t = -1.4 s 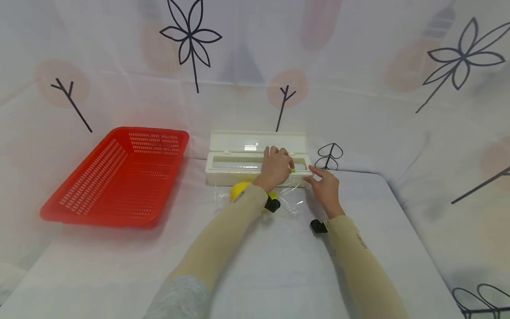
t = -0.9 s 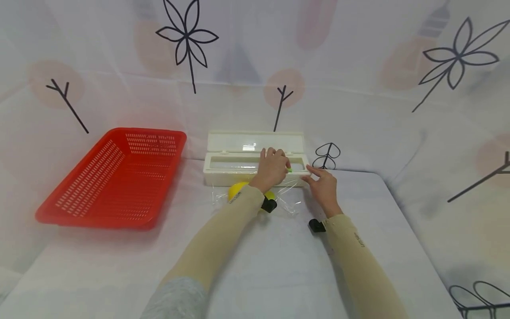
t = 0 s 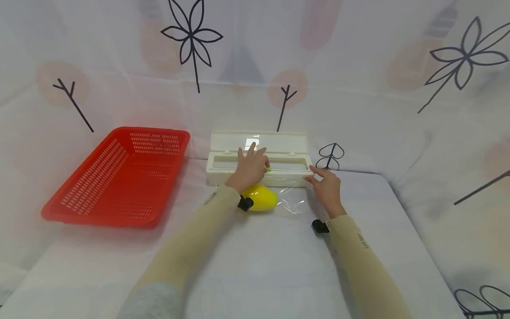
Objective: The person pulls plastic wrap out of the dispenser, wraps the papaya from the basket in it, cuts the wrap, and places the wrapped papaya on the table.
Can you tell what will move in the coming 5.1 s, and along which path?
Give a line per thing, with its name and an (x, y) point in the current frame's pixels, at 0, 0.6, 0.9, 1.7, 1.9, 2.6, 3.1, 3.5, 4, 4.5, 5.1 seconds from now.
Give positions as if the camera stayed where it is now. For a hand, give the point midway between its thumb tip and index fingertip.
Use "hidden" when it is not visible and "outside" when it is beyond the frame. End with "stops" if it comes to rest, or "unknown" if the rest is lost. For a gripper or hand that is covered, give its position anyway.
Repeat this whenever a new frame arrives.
small green slide cutter: (269, 169) (236, 169) (223, 169) (212, 168) (214, 168) hidden hidden hidden hidden hidden (214, 167)
left hand: (274, 170) (241, 170) (228, 168) (217, 168) (217, 168) (231, 167) (229, 174) (227, 172) (227, 173) (227, 168) (244, 190)

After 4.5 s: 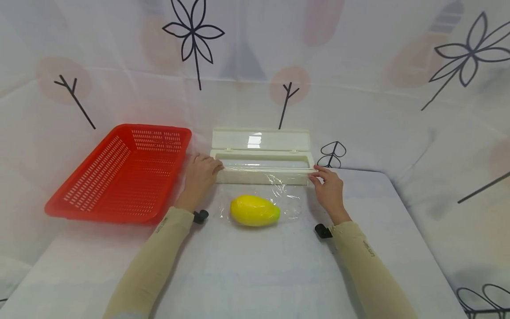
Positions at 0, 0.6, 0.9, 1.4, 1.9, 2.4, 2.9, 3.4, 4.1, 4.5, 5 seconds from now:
left hand: (229, 166) (246, 187) (253, 225) (254, 211) (227, 164) (223, 163) (223, 163) (230, 166) stops

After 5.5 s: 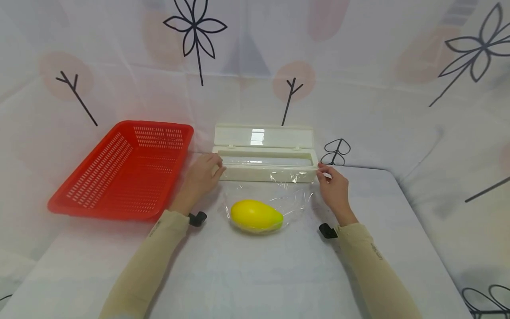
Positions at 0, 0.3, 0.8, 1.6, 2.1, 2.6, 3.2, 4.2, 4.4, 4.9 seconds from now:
clear plastic wrap sheet: (267, 195) (265, 197) (265, 203) (264, 212) (267, 214) (269, 215) (270, 213) (262, 207) stops
left hand: (230, 168) (229, 171) (225, 184) (221, 211) (241, 213) (258, 217) (259, 210) (262, 203) stops
right hand: (327, 172) (326, 173) (329, 185) (324, 222) (324, 224) (324, 223) (327, 223) (280, 206) (281, 201) (278, 210)

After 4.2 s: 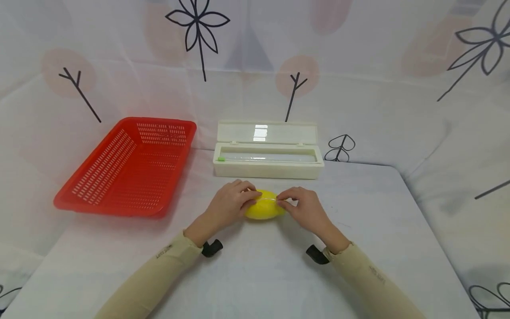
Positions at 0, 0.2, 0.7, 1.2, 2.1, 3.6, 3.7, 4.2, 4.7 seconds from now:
yellow papaya: (262, 205) (263, 204) (263, 204) (263, 203) (264, 205) (273, 201) stops
left hand: (265, 200) (267, 201) (267, 200) (267, 205) (267, 194) (282, 215) (282, 213) (284, 214) (281, 205)
right hand: (284, 203) (285, 198) (281, 207) (280, 204) (285, 218) (286, 214) (287, 214) stops

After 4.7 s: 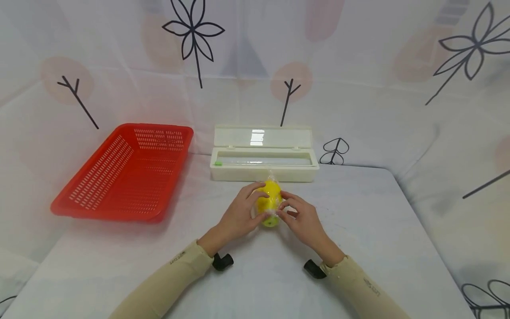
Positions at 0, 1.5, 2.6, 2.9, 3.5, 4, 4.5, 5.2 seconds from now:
left hand: (277, 208) (283, 204) (279, 205) (271, 203) (278, 209) (280, 214) (273, 226) (273, 226)
right hand: (285, 214) (286, 206) (285, 211) (303, 200) (293, 210) (290, 222) (284, 222) (278, 225)

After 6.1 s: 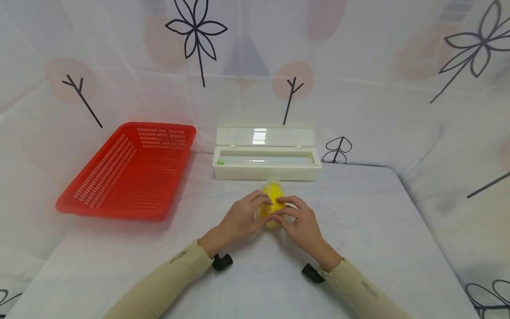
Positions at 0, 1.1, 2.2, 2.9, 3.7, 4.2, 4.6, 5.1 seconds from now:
yellow papaya: (273, 205) (270, 205) (269, 204) (267, 205) (263, 205) (261, 205) (258, 204) (267, 206)
clear plastic wrap sheet: (273, 205) (270, 205) (269, 204) (267, 205) (262, 206) (260, 205) (258, 205) (267, 206)
left hand: (279, 213) (273, 201) (275, 208) (272, 203) (263, 206) (258, 201) (257, 195) (269, 203)
right hand: (280, 217) (274, 210) (280, 207) (277, 207) (285, 204) (280, 203) (279, 202) (286, 203)

